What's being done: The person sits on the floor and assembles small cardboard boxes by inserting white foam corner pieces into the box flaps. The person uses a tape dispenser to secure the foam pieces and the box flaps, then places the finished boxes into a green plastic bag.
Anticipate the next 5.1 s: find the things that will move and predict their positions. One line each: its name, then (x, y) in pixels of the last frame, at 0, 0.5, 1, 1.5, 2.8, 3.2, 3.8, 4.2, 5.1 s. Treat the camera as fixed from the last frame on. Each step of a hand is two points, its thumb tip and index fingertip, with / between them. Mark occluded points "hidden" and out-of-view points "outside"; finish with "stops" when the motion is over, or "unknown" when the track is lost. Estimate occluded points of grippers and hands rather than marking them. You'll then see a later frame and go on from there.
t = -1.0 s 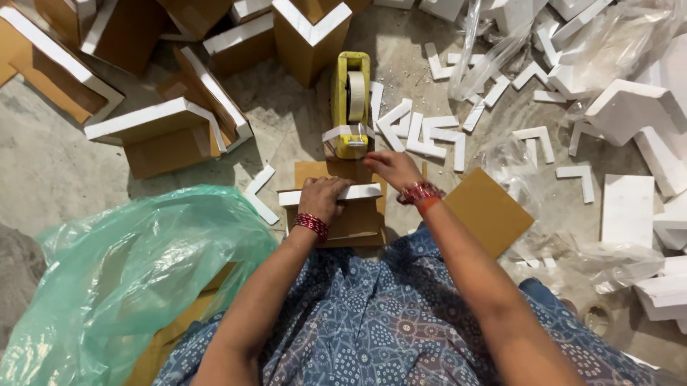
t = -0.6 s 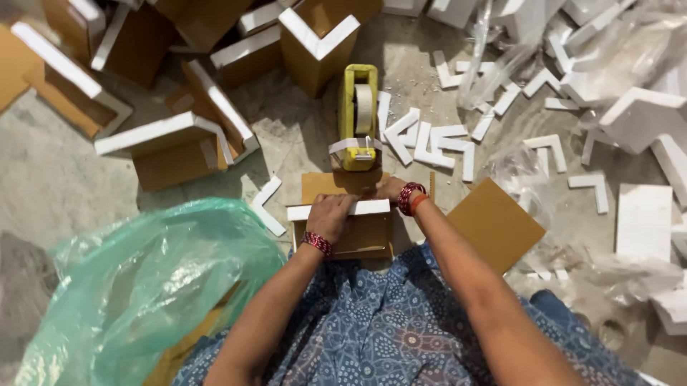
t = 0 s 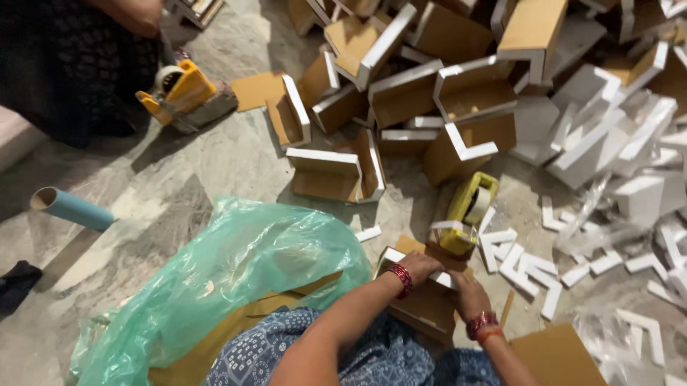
cardboard and white foam corner piece: (421, 292) (438, 300) (451, 300) (446, 313) (453, 308) (469, 284) (437, 282) (426, 279) (407, 275)
left hand: (433, 265)/(436, 266) (413, 281)/(424, 264) (427, 277)/(436, 263) (426, 289)/(433, 274) (425, 288)/(427, 272) (449, 280)/(444, 258) (423, 276)/(435, 259) (424, 272)/(439, 257) (416, 272)/(430, 262)
right hand: (447, 291)/(448, 269) (458, 235)/(458, 239) (438, 298)/(432, 298) (422, 306)/(420, 302) (440, 292)/(449, 273) (482, 297)/(504, 293) (445, 291)/(465, 251) (463, 294)/(471, 271) (445, 299)/(440, 299)

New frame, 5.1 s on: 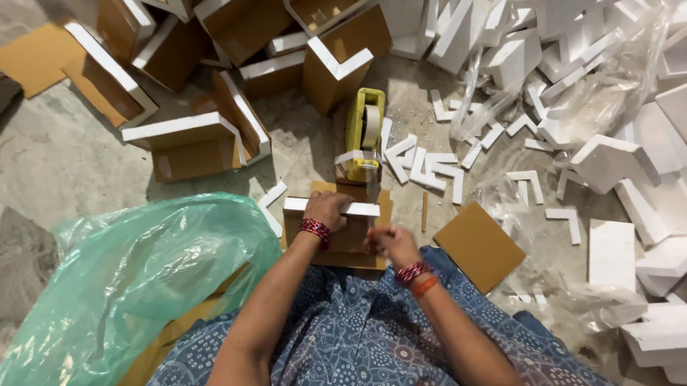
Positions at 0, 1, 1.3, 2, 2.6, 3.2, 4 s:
cardboard and white foam corner piece: (335, 224) (336, 231) (337, 227) (348, 226) (372, 229) (380, 231) (377, 232)
left hand: (342, 218)/(352, 202) (340, 225)/(352, 209) (346, 216)/(356, 206) (334, 200)/(338, 199) (350, 217)/(354, 200) (349, 225)/(353, 206) (355, 223)/(345, 212)
right hand: (378, 231)/(374, 232) (363, 184)/(366, 190) (360, 215)/(367, 213) (376, 225)/(373, 206) (367, 162)/(371, 171) (356, 233)/(353, 227) (359, 207)/(360, 203)

